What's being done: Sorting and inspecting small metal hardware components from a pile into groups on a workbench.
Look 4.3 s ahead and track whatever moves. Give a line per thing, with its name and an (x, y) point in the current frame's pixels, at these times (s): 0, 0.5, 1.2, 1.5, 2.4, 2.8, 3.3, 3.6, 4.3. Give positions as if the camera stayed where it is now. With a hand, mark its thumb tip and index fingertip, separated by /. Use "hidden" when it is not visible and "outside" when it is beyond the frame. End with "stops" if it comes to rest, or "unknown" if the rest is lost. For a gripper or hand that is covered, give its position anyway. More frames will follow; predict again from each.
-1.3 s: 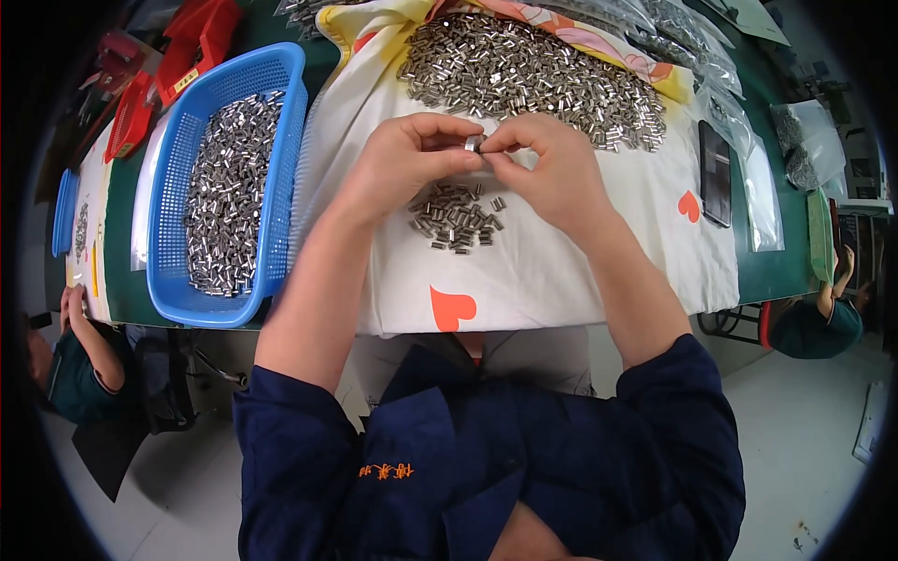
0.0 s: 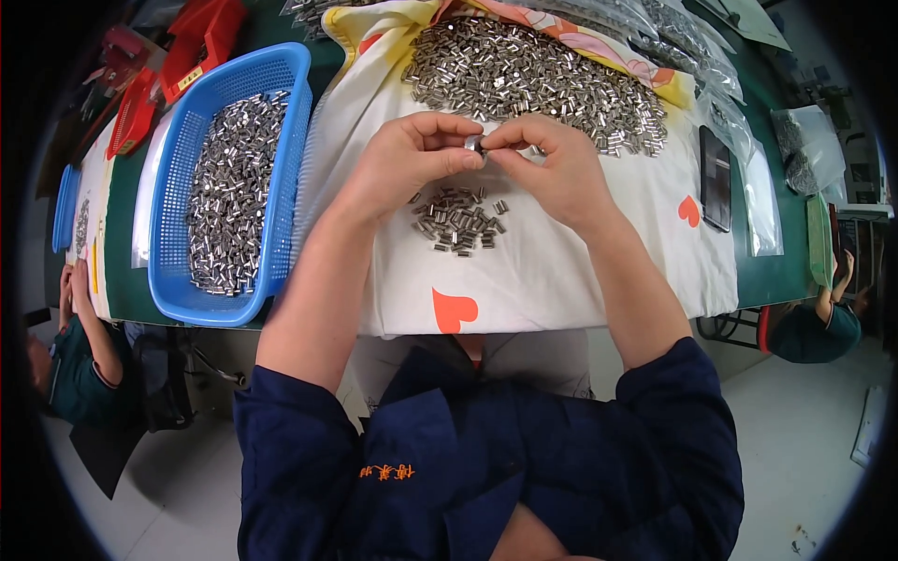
right hand: (497, 155)/(495, 146) (499, 159)/(495, 151) (509, 134)/(509, 129) (499, 153)/(493, 145) (504, 148)/(502, 140) (495, 153)/(493, 146) (511, 152)/(510, 133) (535, 151)/(540, 148) (501, 159)/(499, 151)

